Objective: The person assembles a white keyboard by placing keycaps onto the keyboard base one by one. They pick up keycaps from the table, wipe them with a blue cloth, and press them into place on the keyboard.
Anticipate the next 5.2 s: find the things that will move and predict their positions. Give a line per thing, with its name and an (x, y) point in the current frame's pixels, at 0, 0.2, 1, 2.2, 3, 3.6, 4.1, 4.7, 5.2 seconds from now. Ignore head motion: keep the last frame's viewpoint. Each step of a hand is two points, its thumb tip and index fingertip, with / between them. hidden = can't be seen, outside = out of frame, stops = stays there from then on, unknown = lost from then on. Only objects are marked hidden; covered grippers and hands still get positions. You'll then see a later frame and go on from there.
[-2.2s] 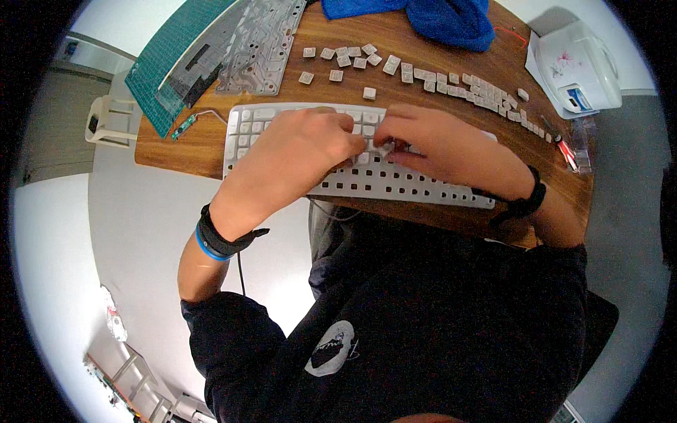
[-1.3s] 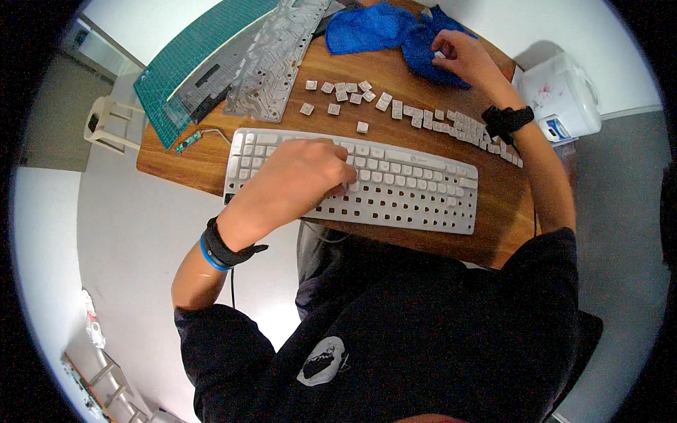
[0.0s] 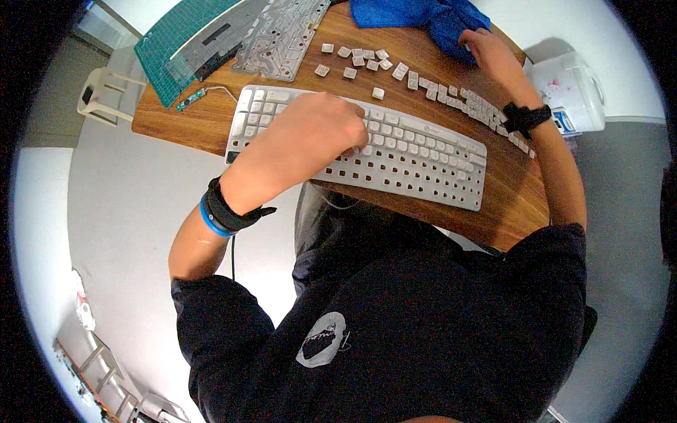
white keycap: (469, 47) (441, 62) (378, 152) (382, 152) (383, 151) (380, 148) (378, 146) (382, 152) (381, 153)
blue cloth: (428, 17) (446, 37) stops
right hand: (467, 45)/(461, 40) (441, 62)/(435, 54) (385, 164)/(382, 149) (391, 162)/(391, 149) (395, 163)/(391, 147) (389, 168)/(390, 154) (391, 166)/(385, 149) stops

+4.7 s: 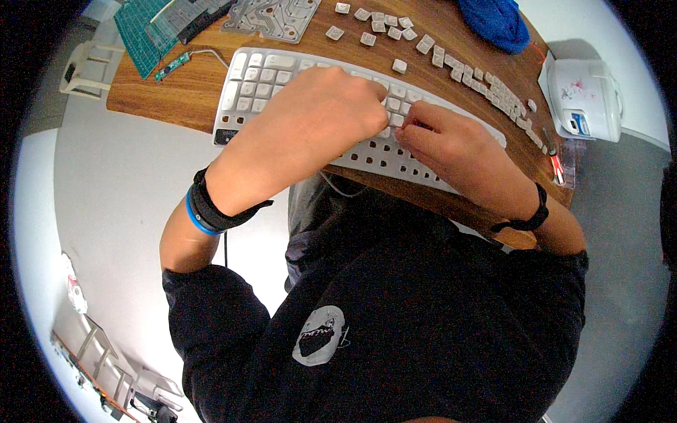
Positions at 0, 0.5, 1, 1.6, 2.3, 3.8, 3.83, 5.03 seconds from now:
white keycap: (399, 134) (397, 135) (394, 132) (389, 135) (405, 116) (491, 20) (496, 20) (506, 33)
blue cloth: (491, 21) (491, 21) (491, 21) (491, 21) (491, 21) outside outside outside
left hand: (364, 122)/(376, 117) (360, 122)/(371, 117) (361, 122)/(375, 118) (361, 123)/(368, 119) (386, 116)/(433, 64) (455, 16)/outside (455, 16)/(463, 0) (450, 13)/(448, 6)
right hand: (414, 150)/(408, 137) (408, 149)/(404, 132) (411, 151)/(406, 135) (413, 153)/(403, 139) (402, 138)/(396, 108) (488, 22)/(488, 15) (491, 22)/(490, 14) (502, 35)/(499, 24)

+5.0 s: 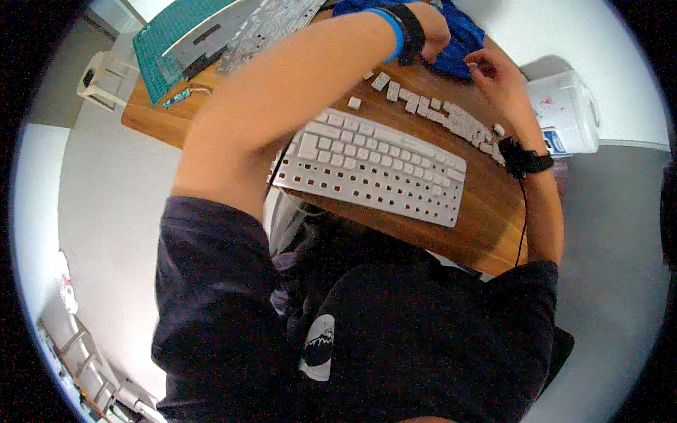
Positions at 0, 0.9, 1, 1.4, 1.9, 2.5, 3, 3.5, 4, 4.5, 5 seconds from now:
white keycap: (473, 66) (364, 164) (363, 165) (364, 166) (366, 168) (366, 168) (364, 171) stops
blue cloth: (439, 37) (447, 60) stops
left hand: (423, 53)/(422, 46) (306, 174)/(338, 157) (306, 172)/(337, 157) (312, 172)/(338, 158) (308, 174)/(337, 160) (318, 157)/(340, 142) (327, 156)/(347, 137) (319, 159)/(348, 139) (321, 162)/(350, 138) (323, 162)/(350, 137) (325, 156)/(348, 137)
right hand: (470, 68)/(468, 58) (373, 179)/(375, 167) (372, 180)/(374, 168) (381, 183)/(375, 171) (397, 156)/(388, 135) (401, 160)/(398, 137) (379, 179)/(376, 169) (370, 182)/(367, 166) (377, 181)/(371, 168) (377, 180)/(372, 168) (383, 183)/(372, 168)

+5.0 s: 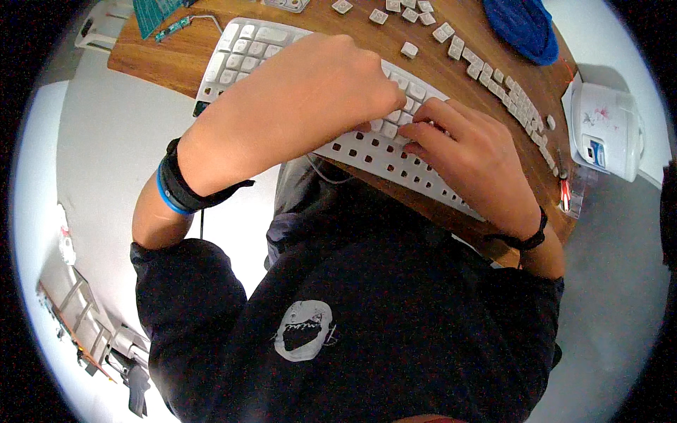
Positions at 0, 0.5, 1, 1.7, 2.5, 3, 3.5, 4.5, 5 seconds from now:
white keycap: (403, 136) (403, 137) (407, 134) hidden hidden hidden (405, 128) (424, 129) (411, 135)
left hand: (359, 109)/(391, 89) (363, 110)/(392, 93) (367, 105)/(387, 91) (377, 99)/(389, 89) (374, 100)/(390, 86) (376, 101)/(395, 89) (371, 106)/(389, 91) stops
right hand: (427, 153)/(417, 132) (420, 152)/(410, 131) (418, 162)/(410, 152) (407, 160)/(407, 147) (423, 153)/(420, 142) (427, 152)/(426, 137) (415, 142)/(410, 117) (430, 144)/(416, 123) (427, 147)/(414, 135)

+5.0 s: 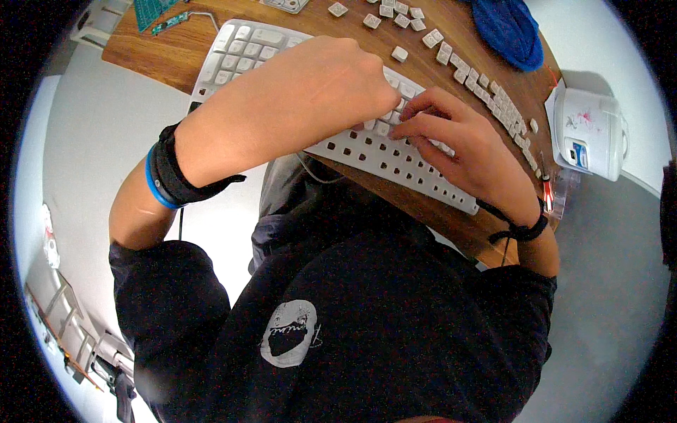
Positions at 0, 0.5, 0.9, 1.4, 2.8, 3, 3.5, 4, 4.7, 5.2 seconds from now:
white keycap: hidden hidden hidden hidden hidden hidden hidden (488, 60) (457, 76) (451, 69)
white keycap: hidden hidden hidden hidden hidden hidden (485, 84) (507, 69) (483, 101) (495, 81)
left hand: (360, 107)/(381, 94) (361, 106)/(381, 93) (358, 107)/(379, 94) (355, 111)/(380, 95) (401, 26)/(427, 17) (423, 21)/(444, 18) (478, 80)/(480, 75) (486, 57)/(495, 57) (444, 84)/(473, 66) (443, 78)/(456, 69)
right hand: (414, 148)/(401, 136) (403, 151)/(406, 135) (397, 150)/(405, 134) (402, 152)/(406, 139) (441, 125)/(443, 116) (455, 119)/(454, 111) (489, 88)/(489, 77) (504, 73)/(501, 67) (481, 112)/(485, 92) (494, 87)/(495, 73)

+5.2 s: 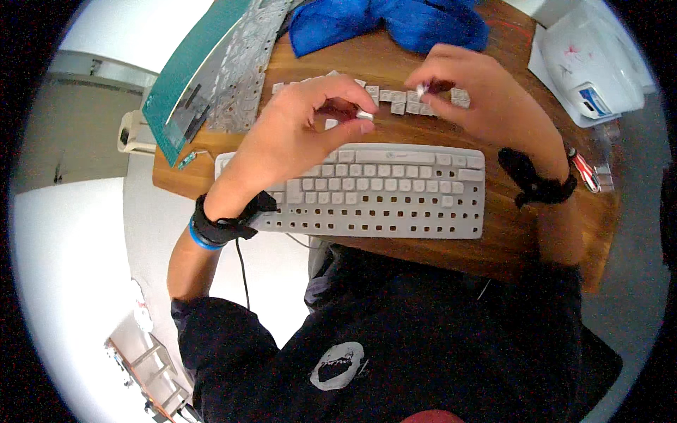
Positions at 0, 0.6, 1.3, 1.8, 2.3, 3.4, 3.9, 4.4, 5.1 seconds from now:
white keycap: (365, 115) (434, 87) hidden hidden hidden (384, 106) (366, 142) (369, 199) (384, 78)
white keycap: (422, 92) (464, 73) hidden hidden (460, 85) (435, 111) (438, 120) (431, 130) (437, 83)
left hand: (362, 128)/(369, 112) (433, 91)/(435, 80) (423, 93)/(424, 85) (450, 87)/(457, 83) (440, 79)/(450, 74) (369, 122)/(392, 98) (354, 154)/(370, 135) (369, 216)/(374, 196) (385, 88)/(386, 75)
right hand: (426, 99)/(416, 85) (463, 80)/(456, 66) (448, 89)/(444, 75) (470, 96)/(462, 80) (463, 88)/(458, 76) (443, 125)/(426, 101) (442, 134)/(436, 121) (437, 142)/(432, 131) (444, 94)/(440, 80)

